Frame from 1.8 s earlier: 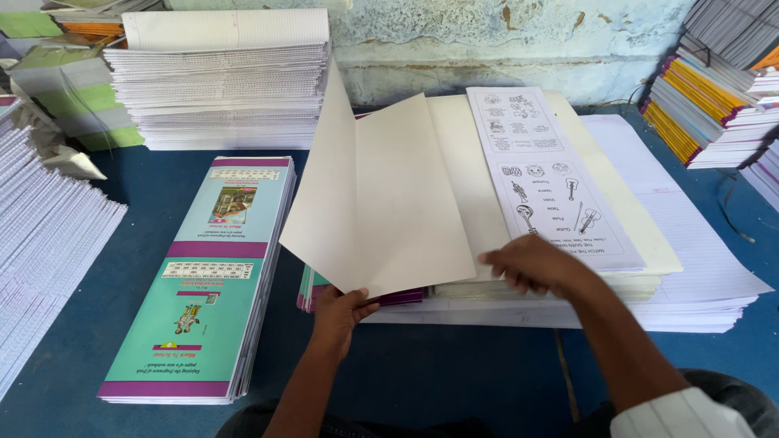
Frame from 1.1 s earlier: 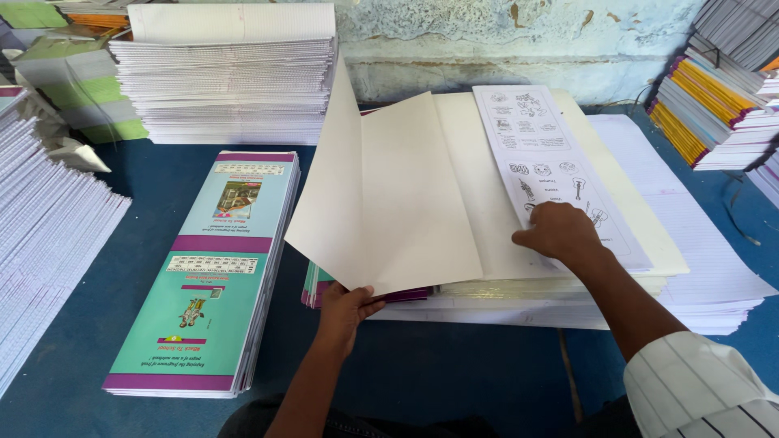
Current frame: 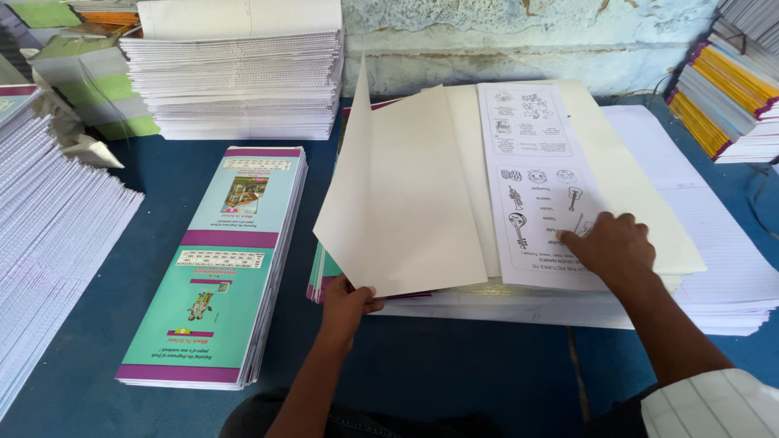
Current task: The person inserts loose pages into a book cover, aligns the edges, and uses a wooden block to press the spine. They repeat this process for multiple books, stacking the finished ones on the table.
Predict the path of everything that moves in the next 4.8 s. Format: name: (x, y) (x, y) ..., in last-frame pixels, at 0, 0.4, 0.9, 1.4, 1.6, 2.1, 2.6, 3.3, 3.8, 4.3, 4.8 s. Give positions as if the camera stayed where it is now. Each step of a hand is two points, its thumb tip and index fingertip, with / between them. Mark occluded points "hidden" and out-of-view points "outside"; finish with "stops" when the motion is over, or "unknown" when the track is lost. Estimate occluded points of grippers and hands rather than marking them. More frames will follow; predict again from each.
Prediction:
teal and purple book cover: (397, 195) (400, 193) (401, 193) (402, 192) (402, 193) (404, 193) (398, 195) (382, 171) (408, 181) stops
printed loose pages: (540, 180) (549, 183) (548, 182) (548, 182) (549, 180) (542, 177) (488, 174) (433, 185) hidden hidden hidden
right hand: (558, 239)/(602, 235) (571, 240)/(621, 244) (571, 240)/(609, 248) (584, 227)/(607, 230) (596, 216)/(603, 226) (584, 206)/(585, 191) (530, 208)/(526, 193) (464, 202)/(460, 187) (446, 207)/(442, 191) (452, 207)/(452, 200) (454, 207)/(453, 202)

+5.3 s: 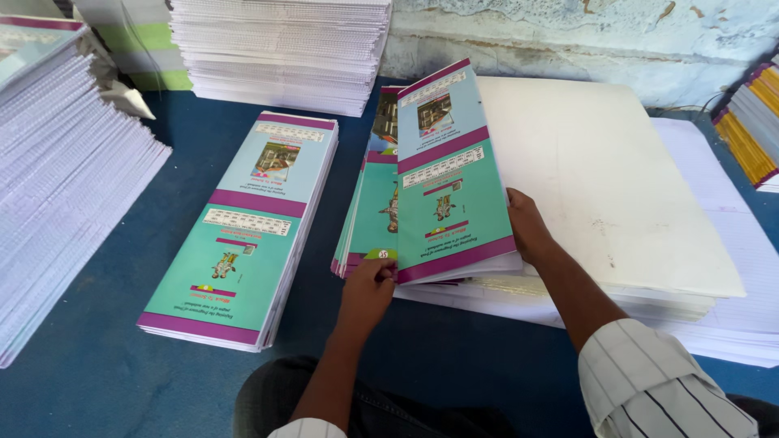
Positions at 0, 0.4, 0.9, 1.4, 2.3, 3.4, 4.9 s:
left hand: (390, 279)/(392, 261) (388, 280)/(391, 262) (379, 286)/(385, 263) (380, 294)/(384, 268) (396, 290)/(400, 269) (412, 287)/(410, 266) (430, 275)/(436, 267)

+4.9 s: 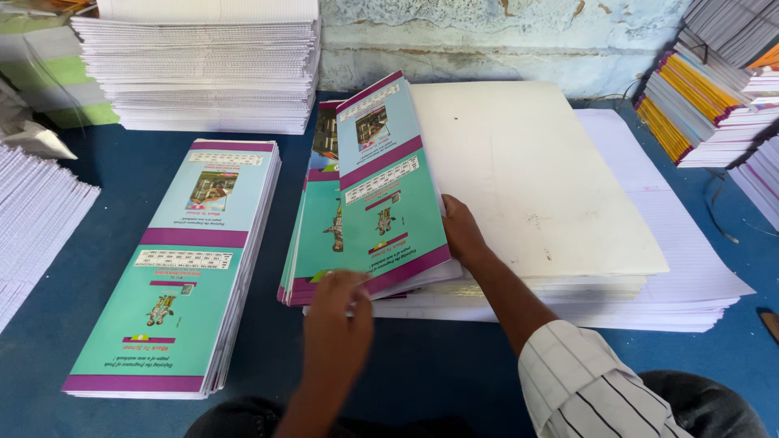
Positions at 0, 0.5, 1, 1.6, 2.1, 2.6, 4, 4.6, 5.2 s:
teal and purple book cover: (387, 180) (387, 182) (380, 182) (365, 179) (362, 169) (364, 162) (415, 225) (431, 220) (428, 223)
left hand: (359, 291)/(366, 281) (366, 258)/(356, 243) (359, 257)/(355, 242) (354, 254)/(356, 234) (363, 250)/(358, 237) (343, 218)/(339, 216) (368, 281)/(368, 257) (310, 266)/(298, 241) (377, 272)/(377, 251)
right hand: (422, 212)/(425, 207) (442, 188)/(446, 213) (405, 195)/(413, 198) (378, 171)/(380, 162) (383, 171)/(376, 158) (404, 196)/(395, 169) (461, 261)/(462, 234) (467, 255)/(468, 231) (466, 251)/(468, 229)

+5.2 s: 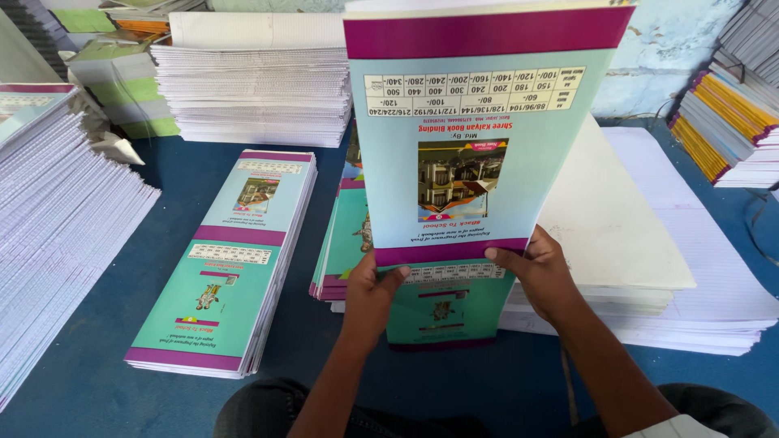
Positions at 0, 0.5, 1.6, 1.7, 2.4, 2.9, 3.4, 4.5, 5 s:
teal and purple book cover: (455, 225) (445, 226) (374, 183) (360, 178) (231, 191) (224, 227) (233, 236) (214, 233) (216, 235)
stack of assembled books: (234, 252) (234, 252) (234, 252) (234, 252) (234, 252) (234, 252) (234, 252) (215, 240) (216, 241)
left hand: (408, 266)/(408, 248) (404, 282)/(401, 261) (332, 225)/(331, 209) (320, 216)/(319, 201) (197, 204)/(194, 190) (193, 241)/(188, 222) (205, 251)/(194, 233) (165, 321)/(131, 343) (191, 332)/(192, 342)
right hand: (489, 252)/(492, 233) (486, 260)/(487, 238) (411, 226)/(414, 200) (398, 227)/(404, 199) (275, 249)/(283, 223) (250, 279)/(263, 262) (254, 285)/(273, 265) (244, 276)/(270, 264) (247, 280)/(266, 260)

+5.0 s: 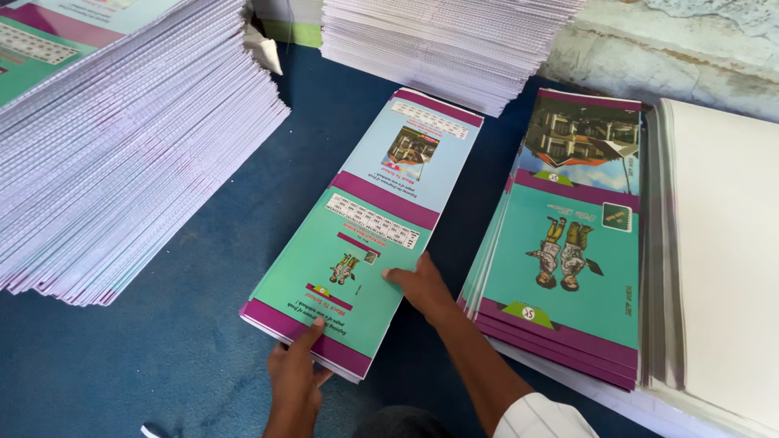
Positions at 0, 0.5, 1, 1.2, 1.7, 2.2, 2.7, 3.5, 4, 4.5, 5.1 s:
teal and purple book cover: (377, 214) (360, 197) (330, 168) (320, 160) (302, 137) (298, 131) (295, 135) stops
stack of assembled books: (377, 223) (356, 203) (322, 171) (313, 161) (297, 139) (296, 134) (297, 141) (296, 149) stops
stack of teal folded covers: (570, 223) (570, 223) (570, 223) (570, 223) (570, 223) (570, 223) (570, 223) (570, 223) (563, 224) (560, 222) (553, 223)
left hand: (321, 321)/(312, 323) (304, 300)/(297, 302) (275, 266)/(267, 271) (266, 254)/(261, 257) (250, 225)/(247, 231) (245, 215)/(241, 224) (240, 224)/(236, 231) (324, 246)/(320, 264) (505, 268)/(486, 270) (505, 275)/(480, 267) (501, 277)/(482, 274)
right hand: (386, 272)/(405, 248) (369, 253)/(379, 229) (339, 221)/(347, 202) (329, 212)/(345, 195) (310, 186)/(324, 172) (303, 179)/(310, 167) (322, 164)/(340, 175) (517, 210)/(542, 182) (573, 267)/(639, 253) (565, 271)/(627, 267) (565, 272)/(605, 277)

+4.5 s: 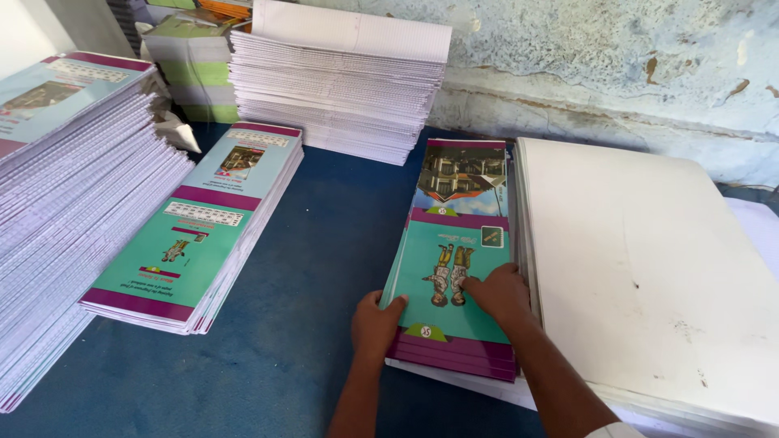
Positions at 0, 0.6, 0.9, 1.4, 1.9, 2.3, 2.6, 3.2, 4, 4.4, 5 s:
stack of teal folded covers: (458, 243) (451, 246) (451, 247) (440, 247) (436, 239) (436, 240) (425, 245) (388, 272) (339, 270) (330, 272) (330, 240)
left hand: (403, 297)/(387, 295) (398, 300)/(388, 301) (397, 303)/(391, 306) (395, 311)/(390, 321) (396, 318)/(393, 324) (381, 287)/(361, 260) (386, 264)/(361, 184) (356, 280)/(358, 247) (352, 254)/(328, 229) (331, 244)/(312, 229) (322, 213)/(315, 206)
right hand: (462, 285)/(513, 272) (457, 285)/(497, 284) (468, 275)/(477, 286) (451, 256)/(463, 251) (436, 238)/(459, 216) (451, 245)/(458, 210) (442, 256)/(443, 216) (422, 296)/(409, 258) (426, 226)/(407, 163) (423, 275)/(438, 238) (417, 280)/(442, 251)

